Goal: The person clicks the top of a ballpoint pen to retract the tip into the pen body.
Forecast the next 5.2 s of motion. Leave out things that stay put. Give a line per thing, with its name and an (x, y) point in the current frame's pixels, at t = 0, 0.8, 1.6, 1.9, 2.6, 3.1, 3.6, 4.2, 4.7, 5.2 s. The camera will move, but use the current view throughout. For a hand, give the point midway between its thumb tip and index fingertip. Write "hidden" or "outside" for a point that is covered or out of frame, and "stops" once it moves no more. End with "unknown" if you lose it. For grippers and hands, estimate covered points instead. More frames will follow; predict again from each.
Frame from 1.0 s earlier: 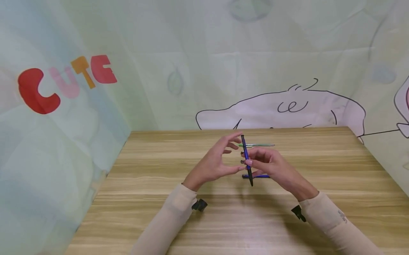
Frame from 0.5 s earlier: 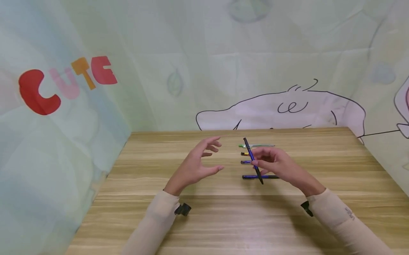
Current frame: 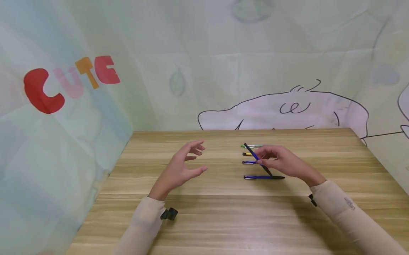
blue and black ballpoint pen: (258, 159) (261, 168) stops
blue and black ballpoint pen: (263, 177) (263, 177) (263, 178) (264, 179) (263, 175) (261, 166) (259, 158) (255, 156) (254, 157) (258, 168)
left hand: (198, 155) (167, 159) (185, 156) (195, 153) (216, 147) (228, 143) (238, 143) (248, 147) (247, 148) (224, 147)
right hand: (247, 159) (251, 168) (256, 178) (256, 179) (255, 176) (250, 164) (248, 156) (245, 154) (244, 156) (248, 168)

